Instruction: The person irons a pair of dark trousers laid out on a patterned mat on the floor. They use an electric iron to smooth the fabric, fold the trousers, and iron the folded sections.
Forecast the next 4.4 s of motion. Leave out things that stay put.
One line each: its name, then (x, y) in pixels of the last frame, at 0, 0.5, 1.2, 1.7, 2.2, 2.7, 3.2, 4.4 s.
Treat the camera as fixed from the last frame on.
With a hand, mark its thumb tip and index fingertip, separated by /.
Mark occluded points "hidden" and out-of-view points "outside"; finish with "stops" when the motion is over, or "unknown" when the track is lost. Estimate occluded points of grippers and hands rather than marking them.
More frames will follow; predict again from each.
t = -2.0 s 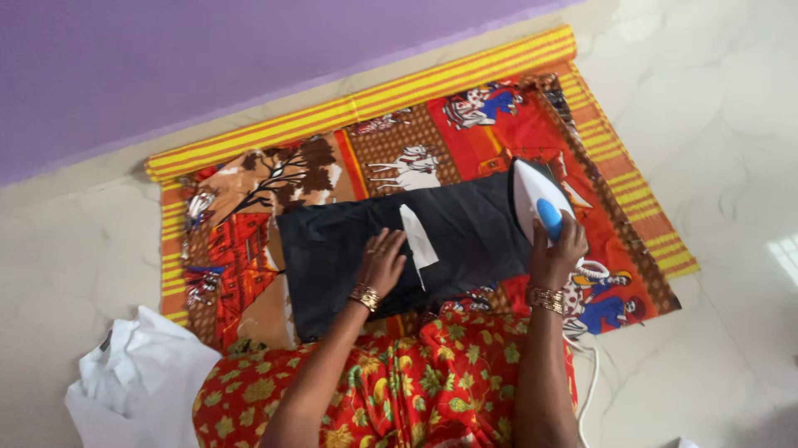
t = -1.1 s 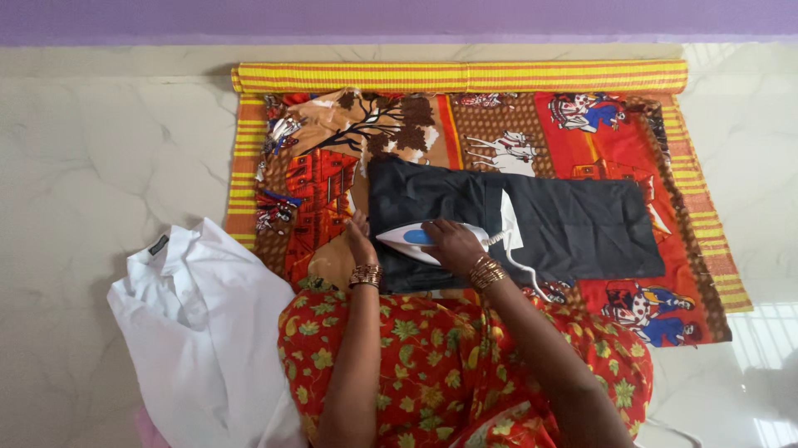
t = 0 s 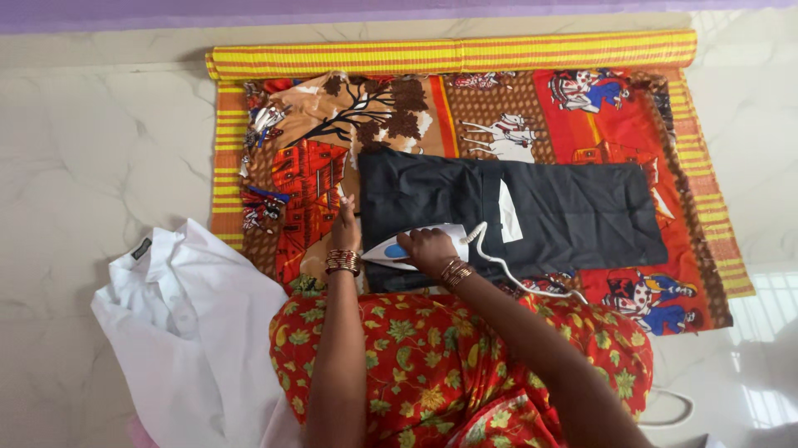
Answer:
white and blue electric iron: (414, 249) (416, 224) (391, 206) (404, 205) (397, 198) (436, 207) (447, 205) (464, 214)
left hand: (342, 199)/(351, 194) (372, 218)/(362, 203) (378, 233)/(350, 220) (389, 235)/(371, 213) (389, 234)/(369, 214) (389, 236)/(370, 215) (390, 234)/(370, 214) (404, 199)/(391, 174)
right hand: (396, 261)/(405, 238) (391, 215)/(416, 206) (375, 200)/(394, 192) (389, 198)/(406, 188) (383, 192)/(401, 182) (420, 199)/(438, 189) (428, 195)/(445, 185) (452, 210)/(471, 201)

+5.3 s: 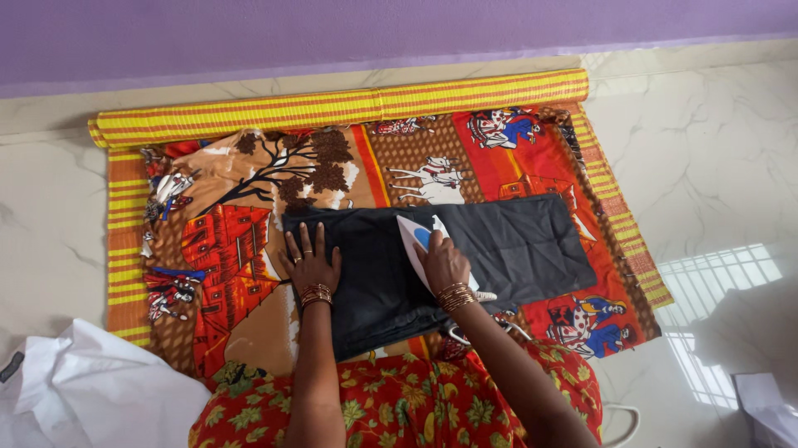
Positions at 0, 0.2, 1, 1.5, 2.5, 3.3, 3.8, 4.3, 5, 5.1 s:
white and blue electric iron: (431, 254) (432, 248) (477, 270) (476, 251) (489, 269) (503, 234) (520, 255) (535, 251) (551, 243) (552, 252)
left hand: (336, 248)/(320, 223) (336, 249)/(320, 224) (386, 269)/(372, 244) (416, 289)/(411, 259) (406, 293)/(391, 262) (407, 286)/(396, 258) stops
right hand: (415, 246)/(439, 243) (419, 232)/(442, 227) (464, 252)/(485, 247) (463, 231)/(483, 229) (477, 250)/(496, 249) (494, 212)/(514, 212) (512, 235)/(531, 233) (529, 230)/(546, 232) (545, 221)/(562, 225) (549, 229)/(567, 235)

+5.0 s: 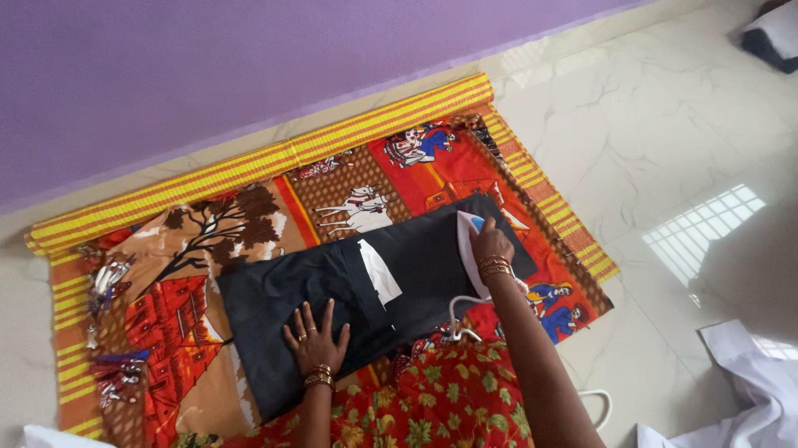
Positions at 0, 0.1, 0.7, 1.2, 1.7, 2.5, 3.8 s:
white and blue electric iron: (481, 249) (485, 257) (489, 247) (480, 236) (506, 275) (481, 239) (540, 292)
left hand: (346, 324)/(330, 300) (346, 325)/(329, 300) (347, 324)/(330, 300) (347, 323)/(331, 299) (347, 325)/(331, 301) (346, 325)/(330, 301) (435, 328)/(450, 306)
right hand: (469, 229)/(488, 228) (475, 236)/(495, 236) (477, 227)/(497, 226) (470, 215)/(488, 214) (494, 255)/(514, 256) (469, 218)/(488, 216) (534, 275)/(554, 280)

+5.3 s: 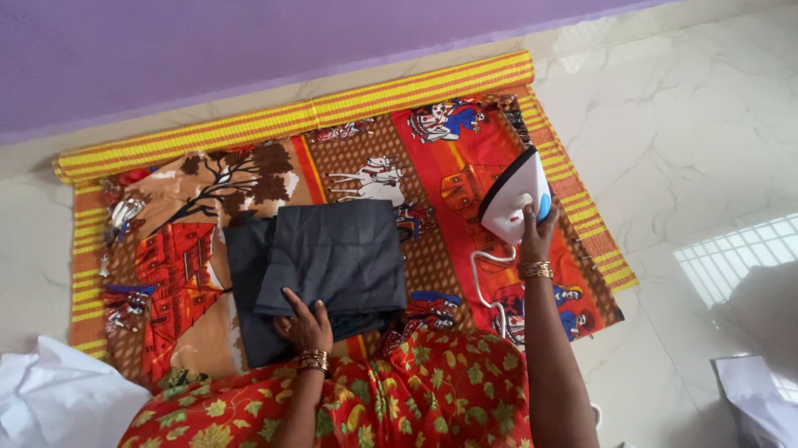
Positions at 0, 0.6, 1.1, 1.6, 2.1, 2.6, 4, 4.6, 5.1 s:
white and blue electric iron: (517, 202) (514, 216) (514, 216) (517, 217) (518, 217) (506, 232) (476, 235) stops
left hand: (318, 301)/(282, 288) (328, 294)/(291, 285) (493, 286)/(488, 288) (522, 338)/(550, 316) (499, 324)/(482, 325) (489, 323)/(478, 322) (257, 281)/(238, 278) (274, 250)/(275, 256) (249, 284)/(247, 293)
right hand: (529, 207)/(537, 204) (515, 232)/(533, 225) (513, 239)/(525, 227) (511, 241)/(525, 228) (512, 236)/(529, 225) (507, 248)/(515, 230) (429, 292)/(435, 287) (321, 341)/(320, 323) (346, 326)/(364, 301)

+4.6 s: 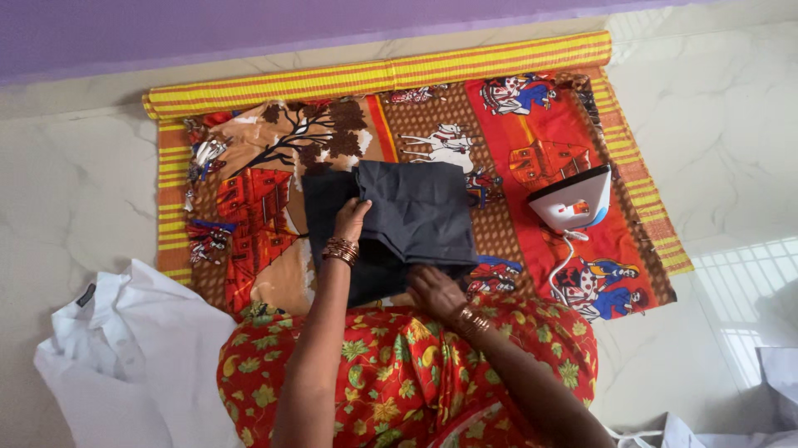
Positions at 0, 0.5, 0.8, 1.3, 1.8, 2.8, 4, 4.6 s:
left hand: (368, 202)/(367, 209) (345, 231)/(341, 240) (362, 238)/(350, 241) (368, 214)/(359, 180) (352, 237)/(337, 215) (331, 265)/(327, 239) (358, 228)/(329, 207) (359, 247)/(339, 227)
right hand: (411, 290)/(410, 274) (430, 281)/(445, 260) (436, 283)/(453, 260) (426, 279)/(449, 257) (423, 287)/(435, 265) (436, 286)/(443, 279) (450, 215)/(471, 193) (437, 244)/(457, 222)

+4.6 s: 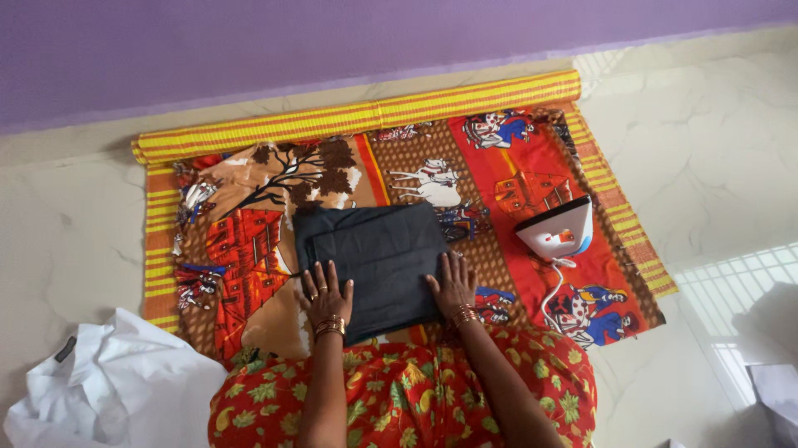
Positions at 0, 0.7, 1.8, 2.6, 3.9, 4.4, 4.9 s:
white and blue electric iron: (559, 230) (567, 225) (384, 285) (435, 284) (423, 286) (393, 295) (378, 264)
left hand: (350, 281)/(329, 262) (350, 279)/(331, 260) (316, 273)/(323, 266) (338, 328)/(335, 285) (362, 335)/(335, 280) (367, 338)/(322, 285) (365, 335)/(322, 282)
right hand: (427, 275)/(446, 252) (573, 220)/(598, 213) (374, 285)/(372, 270) (425, 288)/(420, 268) (412, 289)/(415, 269) (371, 308)/(382, 287) (352, 258)/(372, 246)

